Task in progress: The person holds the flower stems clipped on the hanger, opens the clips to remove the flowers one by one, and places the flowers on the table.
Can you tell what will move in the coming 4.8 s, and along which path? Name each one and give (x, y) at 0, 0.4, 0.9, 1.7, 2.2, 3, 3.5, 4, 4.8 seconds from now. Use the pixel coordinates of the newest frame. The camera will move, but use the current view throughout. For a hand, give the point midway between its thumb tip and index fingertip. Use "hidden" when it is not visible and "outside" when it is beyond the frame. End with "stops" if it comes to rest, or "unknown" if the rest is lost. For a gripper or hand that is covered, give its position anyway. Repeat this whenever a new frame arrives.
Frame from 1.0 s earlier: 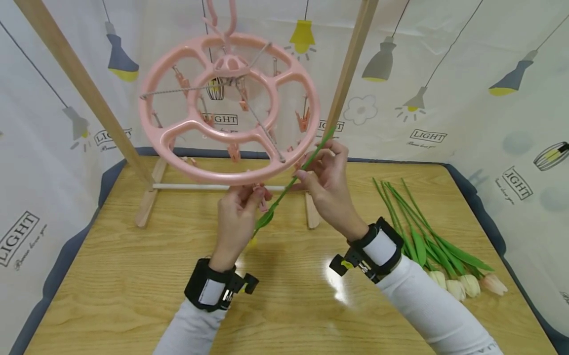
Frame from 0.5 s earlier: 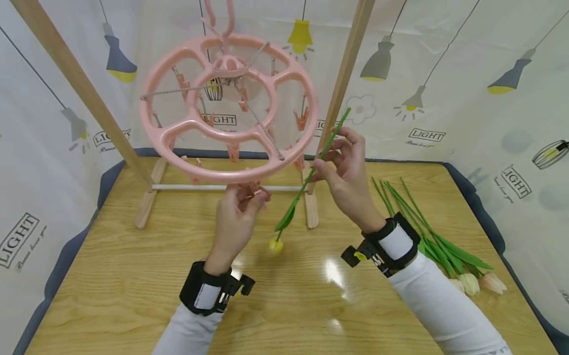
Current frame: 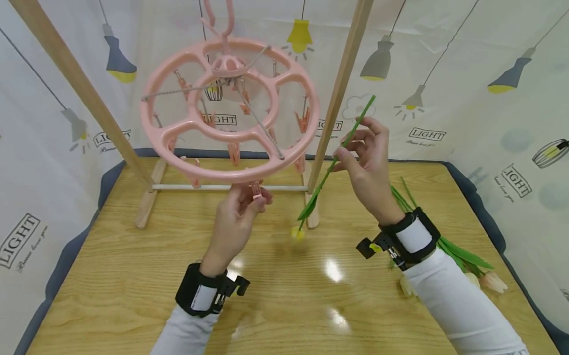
yellow tulip with green stem: (330, 170) (351, 161) (369, 160) (387, 160) (389, 186) (385, 224) (382, 239) (385, 249) (384, 247)
right hand: (346, 135) (364, 123) (382, 117) (401, 114) (398, 138) (385, 171) (374, 186) (372, 192) unknown

